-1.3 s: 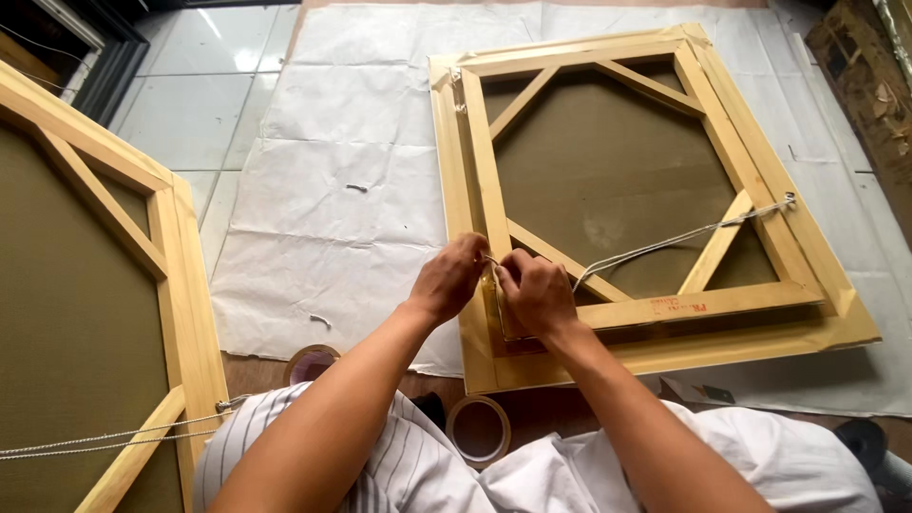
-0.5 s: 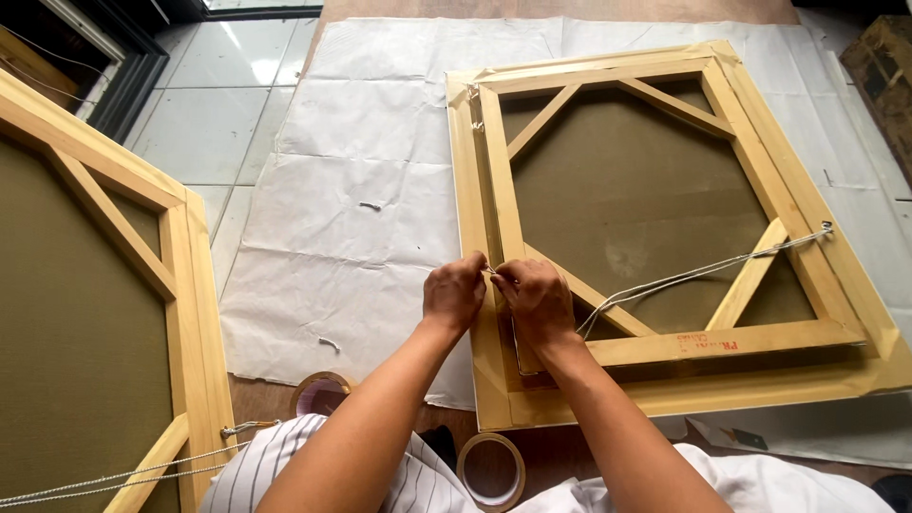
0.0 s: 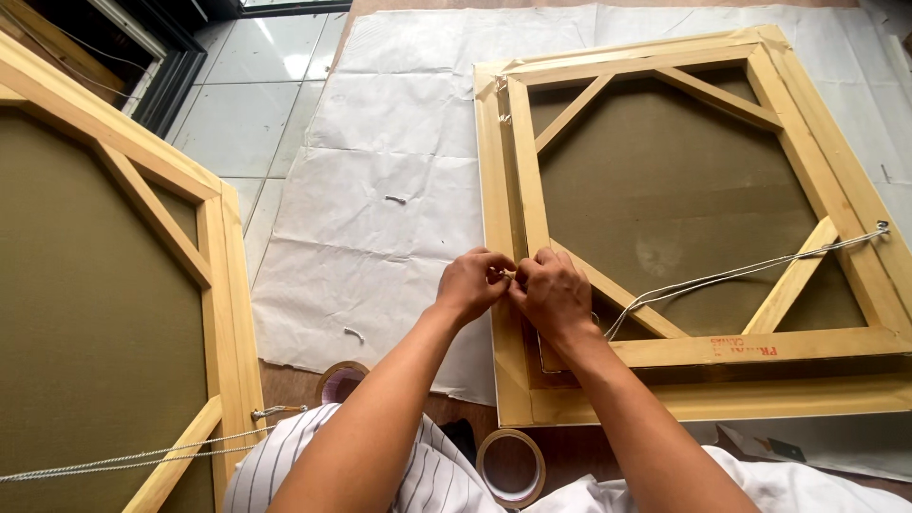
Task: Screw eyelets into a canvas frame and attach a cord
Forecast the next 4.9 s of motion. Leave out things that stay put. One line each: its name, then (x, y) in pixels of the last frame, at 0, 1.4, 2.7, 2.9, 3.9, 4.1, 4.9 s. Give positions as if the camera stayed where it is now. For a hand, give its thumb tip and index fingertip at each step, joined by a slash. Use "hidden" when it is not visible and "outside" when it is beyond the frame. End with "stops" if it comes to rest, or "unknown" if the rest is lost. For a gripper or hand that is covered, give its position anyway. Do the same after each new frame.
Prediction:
white hanging cord: (701, 281) (704, 281) (702, 285) (701, 255) (687, 339) (684, 337) (702, 313)
left hand: (503, 282)/(514, 271) (489, 278)/(493, 276) (494, 251)/(495, 252) (491, 239)/(493, 243) (494, 259)/(498, 259) (497, 265)/(501, 262) (501, 265)/(509, 251)
right hand: (516, 281)/(525, 283) (506, 274)/(510, 272) (508, 281)/(516, 279) (521, 295)/(540, 302) (689, 363)/(698, 341) (685, 359)/(697, 319) (512, 258)/(513, 256)

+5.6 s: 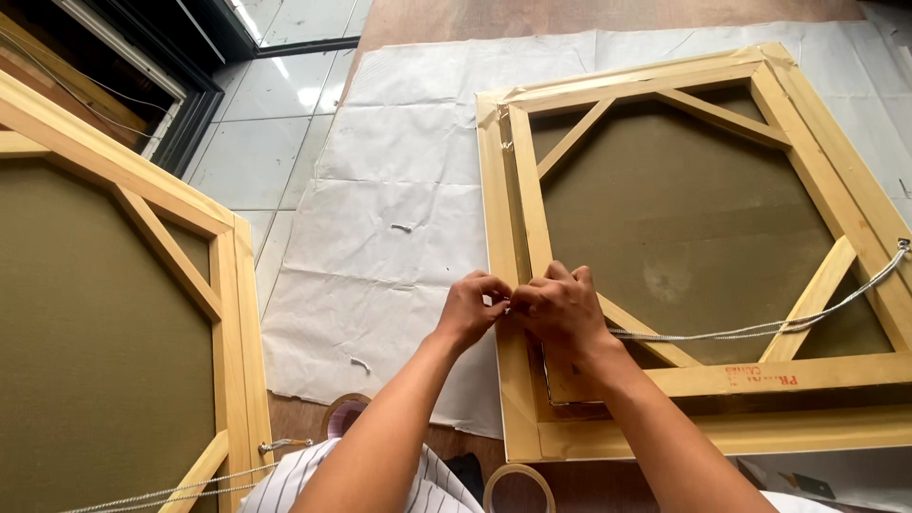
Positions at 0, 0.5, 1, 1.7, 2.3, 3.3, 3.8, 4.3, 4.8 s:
white hanging cord: (720, 335) (707, 330) (707, 328) (709, 327) (704, 322) (707, 324) (700, 291) (703, 285) (705, 283)
left hand: (504, 306)/(511, 297) (500, 306)/(507, 299) (506, 306)/(508, 298) (496, 307)/(506, 301) (496, 305)/(499, 302) (492, 303)/(495, 301) (491, 293)/(495, 291) (504, 290)/(512, 286) (510, 296)/(506, 283)

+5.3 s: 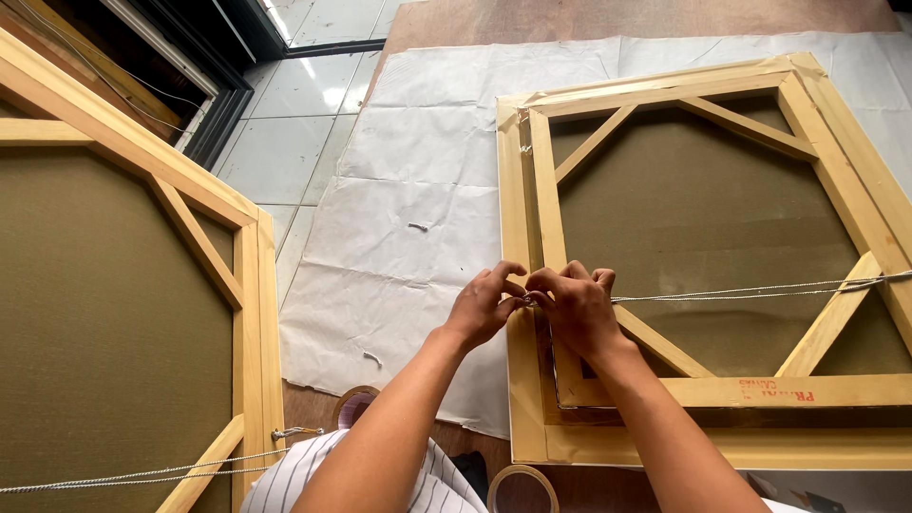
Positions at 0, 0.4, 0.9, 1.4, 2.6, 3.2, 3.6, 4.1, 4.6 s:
white hanging cord: (720, 294) (726, 292) (737, 294) (711, 336) (688, 390) (694, 389) (694, 386) (730, 411) (725, 409)
thin tan tape roll: (523, 493) (523, 493) (523, 493) (523, 493) (523, 493) (523, 493) (523, 493) (523, 493) (602, 471)
left hand: (520, 304)/(524, 274) (516, 302)/(513, 272) (527, 298)/(530, 300) (494, 278)/(513, 291) (507, 285)/(511, 288) (489, 296)/(489, 292) (507, 294)/(507, 288) (583, 395)/(587, 389) (555, 389)/(541, 376)
right hand: (533, 295)/(533, 287) (523, 302)/(524, 299) (552, 288)/(560, 289) (650, 364)/(662, 321) (678, 444)/(669, 373) (679, 448)/(670, 368) (677, 457)/(666, 359) (636, 439)/(647, 371) (628, 468)/(653, 471)

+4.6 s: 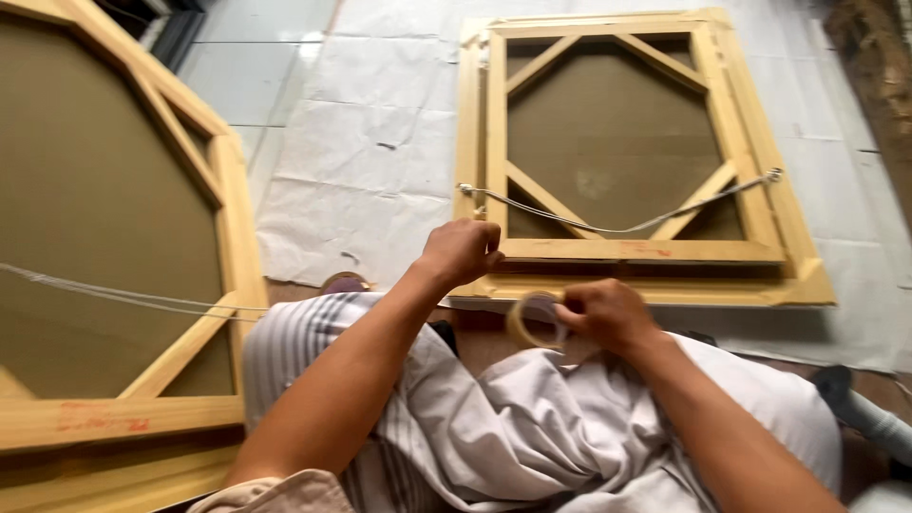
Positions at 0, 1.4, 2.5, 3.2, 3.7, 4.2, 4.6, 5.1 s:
wide brown tape roll: (345, 285) (539, 263) (564, 244) (545, 249) (567, 245) (551, 248) (554, 242) (555, 264)
left hand: (502, 258)/(491, 251) (536, 293)/(549, 230) (556, 283)/(560, 247) (542, 245)/(548, 237) (554, 256)/(562, 242) (540, 263)/(556, 231) (541, 273)/(556, 230) (535, 222)/(536, 255)
right hand: (556, 310)/(574, 314) (683, 217)/(659, 228) (560, 239)/(565, 211) (532, 284)/(554, 224) (592, 229)/(567, 224) (554, 263)/(553, 247) (544, 276)/(556, 224) (598, 249)/(584, 249)

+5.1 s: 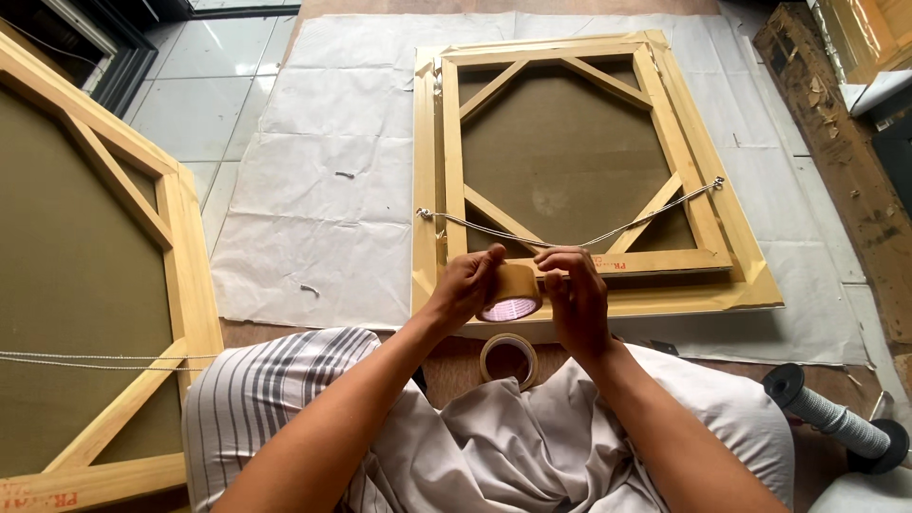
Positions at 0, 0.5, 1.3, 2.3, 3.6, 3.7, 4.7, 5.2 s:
wide brown tape roll: (510, 291) (506, 321) (503, 324) (486, 326) (477, 336) (483, 321) (509, 311) (501, 331)
left hand: (496, 245)/(500, 277) (488, 238)/(528, 263) (502, 244)/(547, 267) (505, 247)/(529, 276) (497, 232)/(522, 298) (472, 213)/(523, 280) (527, 283)/(497, 259) (533, 299)/(541, 270)
right hand: (553, 272)/(541, 271) (538, 296)/(534, 297) (535, 310)/(530, 307) (516, 297)/(519, 297) (507, 299)/(501, 298) (524, 292)/(520, 296) (548, 255)/(555, 262) (594, 275)/(601, 279)

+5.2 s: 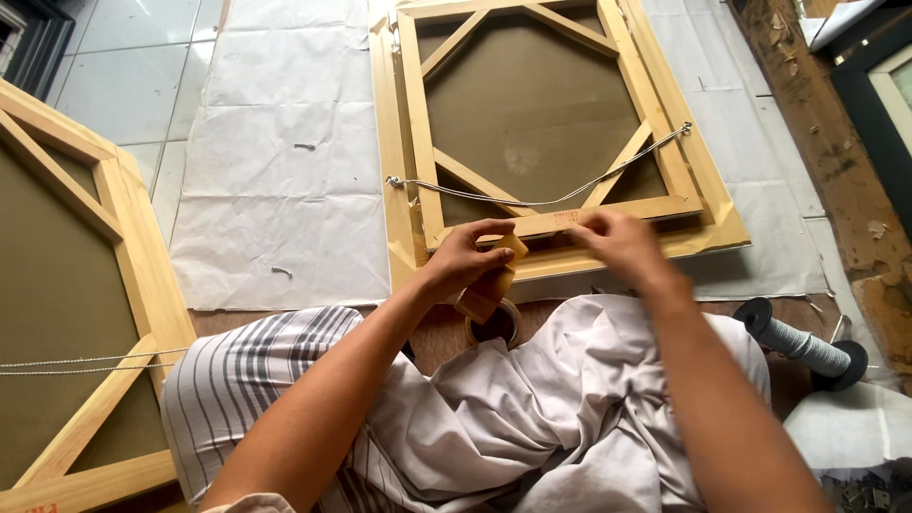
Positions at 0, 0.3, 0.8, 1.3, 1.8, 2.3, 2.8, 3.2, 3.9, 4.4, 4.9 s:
wide brown tape roll: (484, 292) (493, 288) (482, 291) (479, 284) (480, 287) (476, 277) (482, 275) (483, 277) (477, 281) (443, 338) (443, 338)
small dark cutter blade: hidden hidden hidden (514, 244) (512, 234) (518, 228) (510, 217) (507, 216) (521, 244) hidden hidden
small piece of brown tape: hidden hidden hidden hidden hidden hidden hidden hidden (490, 224) (493, 176) (427, 132)
left hand: (514, 257)/(520, 228) (516, 257)/(512, 219) (498, 255)/(500, 226) (497, 247)/(498, 214) (500, 259)/(499, 226) (490, 252)/(485, 217) (497, 249)/(488, 211) (498, 257)/(494, 214) (489, 257)/(487, 210) (482, 230)/(483, 171) (380, 171)/(367, 151)
right hand: (572, 228)/(579, 231) (636, 277)/(642, 274) (623, 308)/(652, 290) (531, 226)/(518, 220) (508, 238)/(506, 240) (533, 241)/(518, 197) (511, 224)/(509, 218) (508, 229)/(502, 221) (524, 248)/(523, 245) (529, 192)/(500, 196) (426, 130)/(429, 124)

